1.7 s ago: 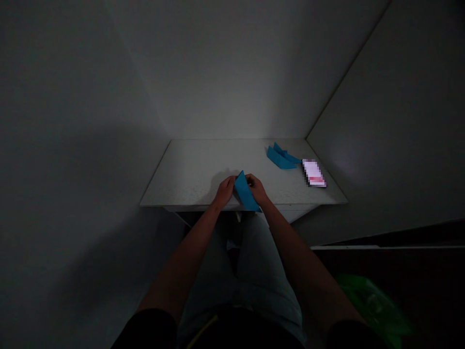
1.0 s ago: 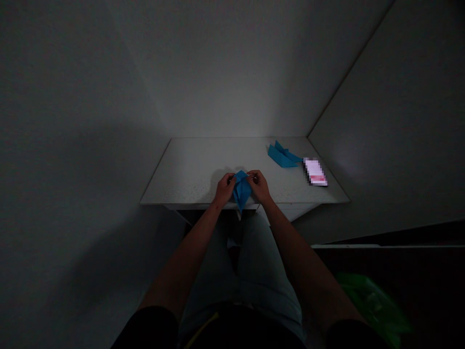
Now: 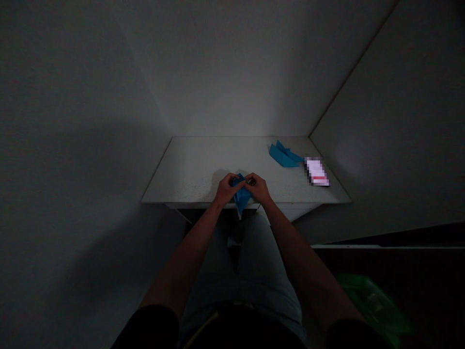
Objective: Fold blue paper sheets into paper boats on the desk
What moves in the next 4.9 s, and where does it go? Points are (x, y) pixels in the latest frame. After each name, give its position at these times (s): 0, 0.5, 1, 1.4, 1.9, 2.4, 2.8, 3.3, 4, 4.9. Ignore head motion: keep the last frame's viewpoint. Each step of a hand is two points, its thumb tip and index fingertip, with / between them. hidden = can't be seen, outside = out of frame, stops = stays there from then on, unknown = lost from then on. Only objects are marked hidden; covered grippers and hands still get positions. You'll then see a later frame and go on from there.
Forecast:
blue paper sheet: (241, 193) (238, 187) (241, 186) (242, 184) (240, 184) (240, 182) (240, 184) (239, 181) (246, 187) (244, 190)
left hand: (244, 181)/(239, 179) (228, 172)/(228, 175) (232, 170)/(232, 176) (240, 169)/(238, 175) (237, 166)/(235, 172) (228, 163)/(228, 168) (238, 171)/(231, 170) (233, 177)/(239, 177) (238, 183)/(239, 186) (210, 170)/(212, 172)
right hand: (242, 183)/(245, 181) (246, 185)/(242, 177) (248, 181)/(247, 174) (238, 188)/(244, 172) (244, 185)/(242, 174) (248, 181)/(246, 173) (248, 182)/(246, 172) (246, 180)/(245, 176) (251, 174)/(253, 177) (281, 174)/(281, 180)

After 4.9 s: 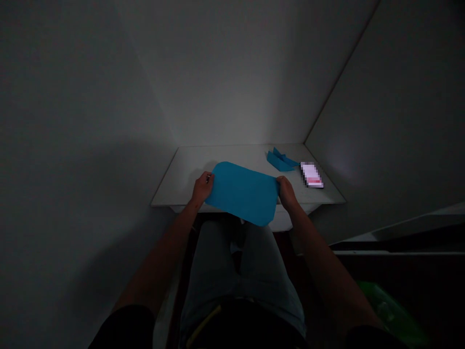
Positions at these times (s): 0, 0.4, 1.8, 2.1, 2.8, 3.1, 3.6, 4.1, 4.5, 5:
blue paper sheet: (243, 192) (244, 186) (194, 176) (188, 176) stops
blue paper sheet: (280, 163) (280, 163) (277, 163) (273, 165) (242, 178) (246, 182) stops
left hand: (213, 175)/(215, 177) (218, 175)/(215, 171) (191, 184)/(191, 177) (219, 180)/(217, 174) (236, 183)/(235, 175) (240, 187)/(241, 179) (241, 190)/(244, 179) (240, 188)/(243, 180) stops

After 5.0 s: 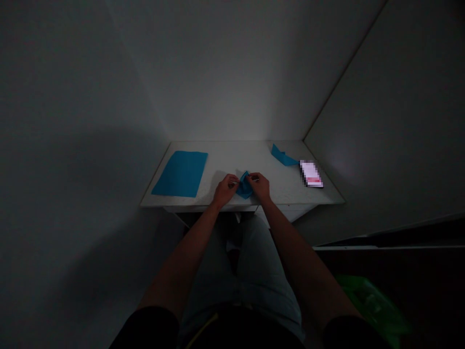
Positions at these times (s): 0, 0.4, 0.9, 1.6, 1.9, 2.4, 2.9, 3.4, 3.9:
blue paper sheet: (245, 185) (243, 186) (244, 185) (243, 191) (238, 189) (238, 185) (244, 180) (239, 178) (248, 185)
left hand: (237, 185)/(237, 179) (236, 184)/(237, 179) (237, 187)/(240, 178) (242, 183)/(241, 179) (239, 180)/(238, 180) (231, 168)/(233, 171) (241, 180)/(235, 174) (227, 172)/(229, 178) (243, 178)/(242, 182)
right hand: (246, 176)/(249, 177) (246, 179)/(248, 181) (245, 179)/(248, 178) (244, 179)/(246, 181) (242, 184)/(243, 179) (245, 185)/(244, 180) (251, 180)/(251, 174) (251, 179)/(251, 175) (246, 179)/(250, 182)

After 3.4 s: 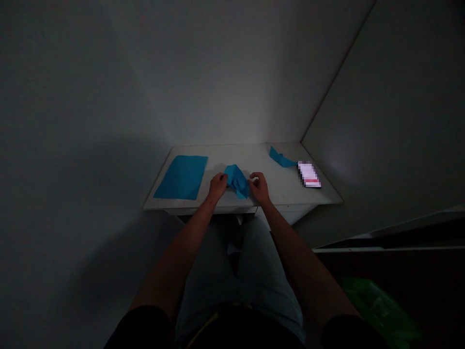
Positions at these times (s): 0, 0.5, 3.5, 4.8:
blue paper sheet: (238, 180) (247, 187) (180, 183) (179, 185)
blue paper sheet: (282, 159) (282, 159) (282, 159) (273, 164)
left hand: (226, 175)/(228, 180) (241, 180)/(240, 184) (195, 198)/(193, 210) (238, 183)/(235, 182)
right hand: (249, 181)/(249, 178) (245, 181)/(248, 184) (266, 185)/(266, 181) (276, 166)/(278, 163)

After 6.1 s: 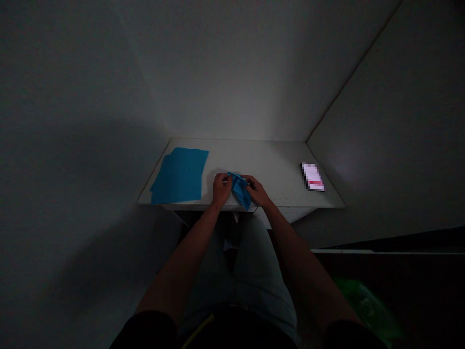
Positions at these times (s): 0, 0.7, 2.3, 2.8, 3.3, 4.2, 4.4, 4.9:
blue paper sheet: (241, 190) (242, 187) (239, 184) (251, 184) (257, 192) (250, 185) (251, 184) (253, 191)
left hand: (230, 176)/(230, 178) (223, 172)/(225, 177) (221, 172)/(222, 179) (217, 172)/(219, 177) (222, 166)/(222, 168) (239, 192)/(242, 184) (240, 206)/(243, 191) (231, 208)/(242, 202)
right hand: (245, 188)/(240, 178) (246, 184)/(241, 177) (242, 165)/(243, 169) (279, 159)/(281, 167) (283, 170)/(283, 173) (257, 195)/(258, 183) (255, 193)/(259, 179) (259, 209)/(260, 189)

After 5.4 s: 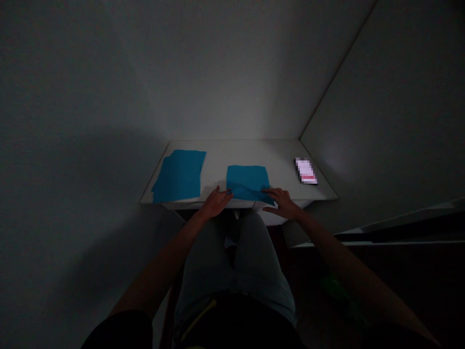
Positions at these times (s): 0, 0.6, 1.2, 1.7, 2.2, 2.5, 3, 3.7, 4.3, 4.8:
left hand: (233, 196)/(233, 201) (232, 188)/(222, 172) (230, 203)/(233, 194) (230, 190)/(227, 193) (223, 186)/(220, 176) (241, 183)/(242, 174) (232, 181)/(231, 173) (241, 202)/(243, 192) (233, 188)/(230, 179) (236, 186)/(229, 179)
right hand: (263, 209)/(260, 196) (262, 184)/(260, 186) (262, 201)/(257, 199) (260, 187)/(264, 191) (262, 182)/(266, 171) (246, 187)/(242, 176) (248, 193)/(251, 179) (254, 189)/(255, 184) (249, 190)/(249, 185) (246, 191)/(250, 186)

